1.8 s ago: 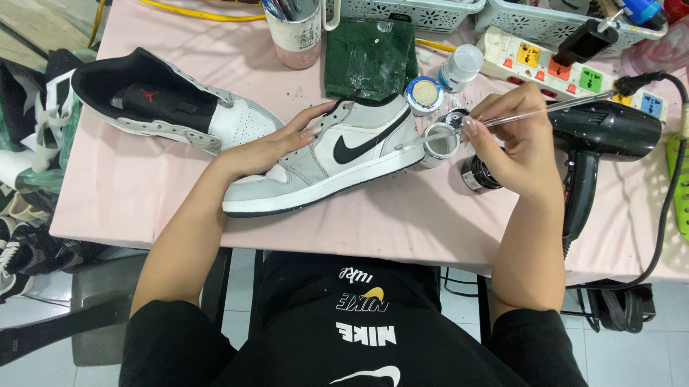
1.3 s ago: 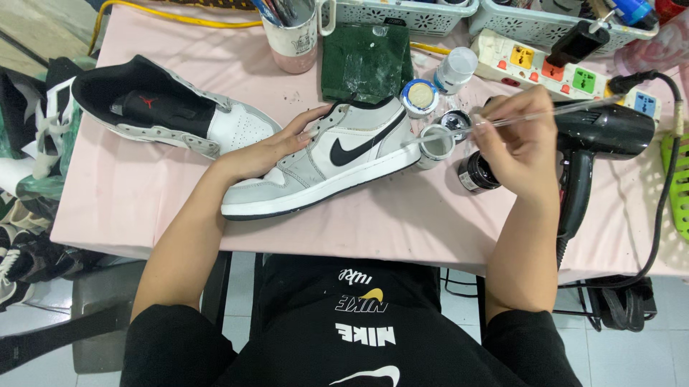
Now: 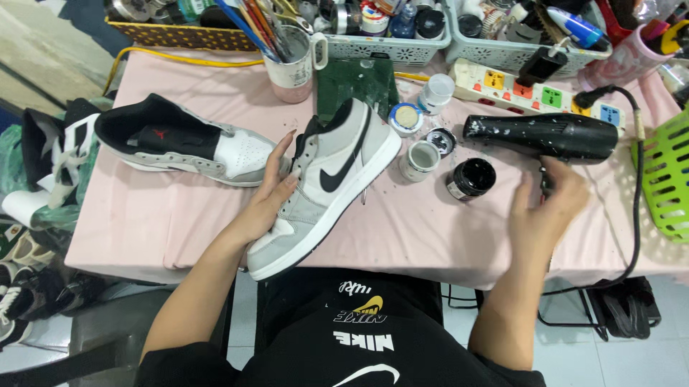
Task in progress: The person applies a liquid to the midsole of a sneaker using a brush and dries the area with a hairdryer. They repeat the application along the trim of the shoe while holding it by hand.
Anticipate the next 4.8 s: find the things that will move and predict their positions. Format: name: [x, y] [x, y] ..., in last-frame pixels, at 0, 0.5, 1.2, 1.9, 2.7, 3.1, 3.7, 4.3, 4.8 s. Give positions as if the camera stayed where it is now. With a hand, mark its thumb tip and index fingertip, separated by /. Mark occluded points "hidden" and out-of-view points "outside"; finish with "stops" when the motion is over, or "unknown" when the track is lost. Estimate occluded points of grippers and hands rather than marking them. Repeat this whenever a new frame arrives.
black hairdryer: [549, 138] [557, 132] [533, 66] [511, 35] [502, 41] [524, 39] [526, 39] [497, 34] [518, 31]
left hand: [295, 179]/[290, 136] [299, 162]/[303, 138] [297, 167]/[303, 139] [295, 166]/[302, 148] stops
right hand: [521, 178]/[542, 166] [542, 181]/[555, 182] [541, 132]/[562, 105] [551, 91]/[562, 60] [538, 90]/[546, 53] [561, 90]/[567, 58] [554, 91]/[567, 61] [534, 83]/[547, 46] [553, 83]/[560, 43]

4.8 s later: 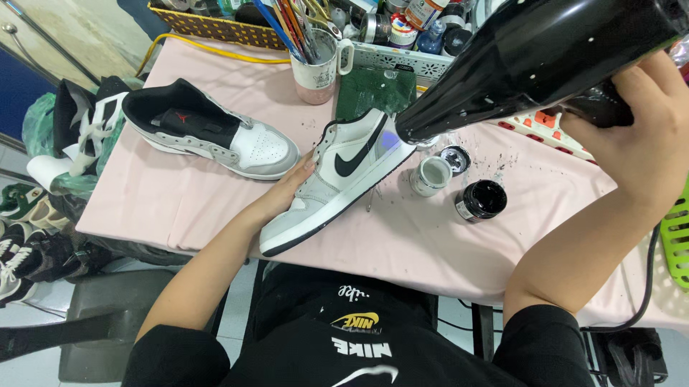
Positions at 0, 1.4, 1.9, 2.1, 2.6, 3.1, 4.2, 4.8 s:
grey and white sneaker with black swoosh: [334, 183] [334, 184] [335, 184] [334, 184] [334, 183] [336, 187] [328, 192] [297, 194]
clear-handled paintbrush: [371, 199] [371, 199] [371, 199] [371, 199] [371, 199] [371, 199] [371, 199] [392, 151]
black hairdryer: [554, 59] [529, 74] [539, 65] [533, 68] [527, 63] [588, 61] [578, 176] [578, 176]
right hand: [583, 114]/[594, 75] [561, 115]/[571, 81] [576, 116]/[593, 79] [564, 116]/[581, 81] [561, 112]/[575, 74] [610, 117]/[636, 96] [525, 218]/[525, 212] [391, 187]/[399, 157]

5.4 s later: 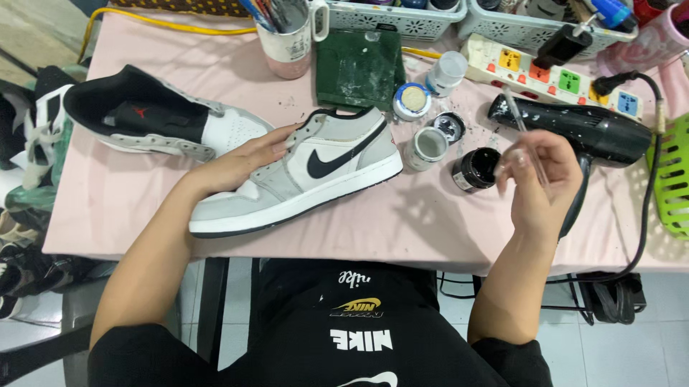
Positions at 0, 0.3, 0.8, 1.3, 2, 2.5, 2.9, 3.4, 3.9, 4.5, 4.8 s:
grey and white sneaker with black swoosh: [299, 174] [317, 177] [317, 177] [315, 177] [316, 175] stops
clear-handled paintbrush: [530, 148] [509, 150] [483, 133] [538, 150] [500, 184] [482, 176] [470, 184] [470, 188] [467, 190] [474, 188] [482, 184]
left hand: [283, 150]/[294, 129] [306, 161]/[326, 130] [307, 158]/[326, 131] [307, 158]/[324, 132] [308, 156]/[324, 131] [305, 152]/[317, 133] stops
right hand: [521, 149]/[524, 139] [512, 143]/[508, 152] [467, 130]/[468, 128] [572, 140]/[553, 155] [504, 178]/[508, 179] [478, 167]/[482, 169] [450, 171]/[462, 173] [447, 175]/[461, 175] [440, 177]/[456, 176] [449, 175]/[466, 176] [463, 170]/[478, 173]

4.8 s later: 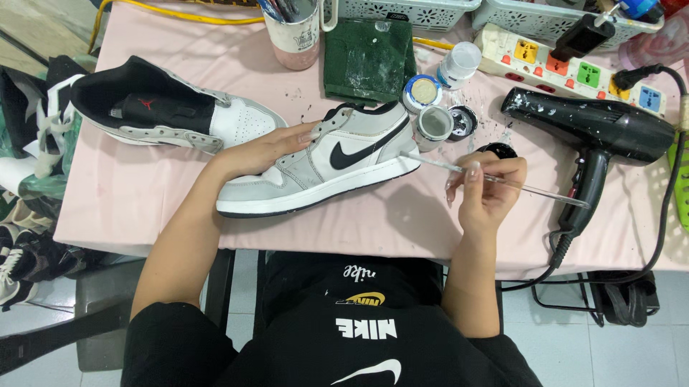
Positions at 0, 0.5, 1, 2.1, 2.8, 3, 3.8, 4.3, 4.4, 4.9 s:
grey and white sneaker with black swoosh: [320, 162] [320, 163] [319, 162] [319, 163] [305, 150] [306, 157] [312, 163] [315, 165] [321, 167] [332, 164]
clear-handled paintbrush: [493, 178] [480, 180] [489, 178] [528, 179] [417, 133] [468, 145] [432, 119] [395, 95] stops
black hairdryer: [598, 127] [598, 127] [598, 127] [598, 127] [598, 127] [598, 127] [598, 127] [613, 125] [605, 126] [644, 107]
left hand: [309, 140]/[324, 126] [309, 140]/[323, 127] [308, 139]/[320, 127] [306, 141]/[316, 126] [270, 130]/[280, 116] [279, 138]/[290, 119] [288, 144]/[301, 124] [295, 142]/[307, 124] [302, 143]/[311, 127] [317, 139]/[329, 128]
right hand: [474, 163]/[490, 167] [454, 167]/[469, 169] [467, 162]/[480, 165] [529, 170]/[529, 176] [419, 143]/[415, 129] [465, 139]/[465, 131] [441, 122]/[432, 104] [591, 175]/[635, 164] [576, 174]/[612, 166] [595, 174]/[628, 160]

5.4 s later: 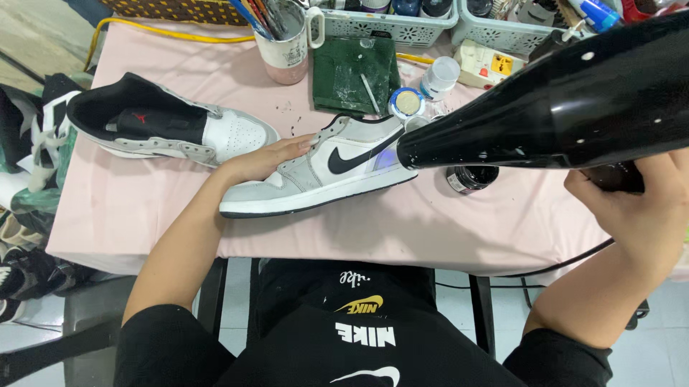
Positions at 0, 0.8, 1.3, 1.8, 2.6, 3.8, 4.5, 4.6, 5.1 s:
black hairdryer: [576, 113] [540, 59] [533, 63] [529, 65] [535, 68] [551, 70] [574, 178] [572, 181] [582, 186]
right hand: [581, 160]/[598, 147] [572, 110]/[575, 77] [561, 111]/[567, 81] [563, 111]/[565, 85] [565, 114]/[570, 79] [572, 117]/[579, 90] [562, 184]/[641, 160] [557, 186]/[636, 162] [574, 201]/[629, 190]

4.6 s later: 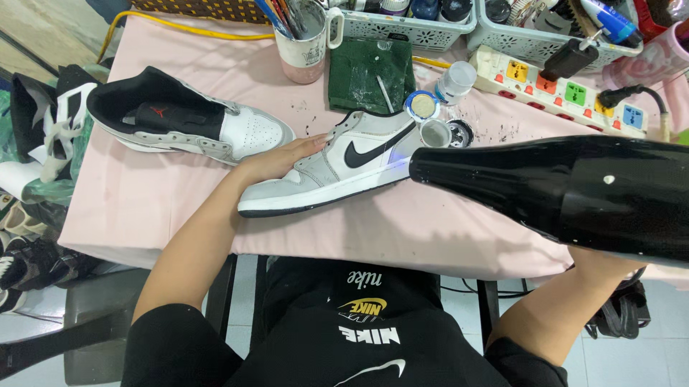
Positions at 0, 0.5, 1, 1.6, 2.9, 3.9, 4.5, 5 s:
grey and white sneaker with black swoosh: [334, 168] [334, 171] [333, 176] [331, 182] [328, 175] [305, 113] [324, 139] [333, 139]
clear-handled paintbrush: [388, 102] [388, 102] [388, 102] [388, 102] [388, 102] [388, 102] [430, 84] [595, 11]
black hairdryer: [581, 191] [589, 197] [588, 194] [613, 146] [583, 144] stops
left hand: [321, 144]/[329, 138] [320, 146]/[328, 141] [322, 151]/[335, 146] [312, 160]/[322, 149] [318, 154]/[335, 147] [267, 97]/[282, 87] [295, 122]/[299, 107] [310, 125]/[308, 101]
right hand: [565, 195]/[647, 174] [580, 211]/[636, 202] [566, 209]/[626, 197] [584, 200]/[603, 201] [413, 212]/[423, 201] [410, 176]/[420, 171] [432, 129]/[432, 112] [619, 54]/[620, 56]

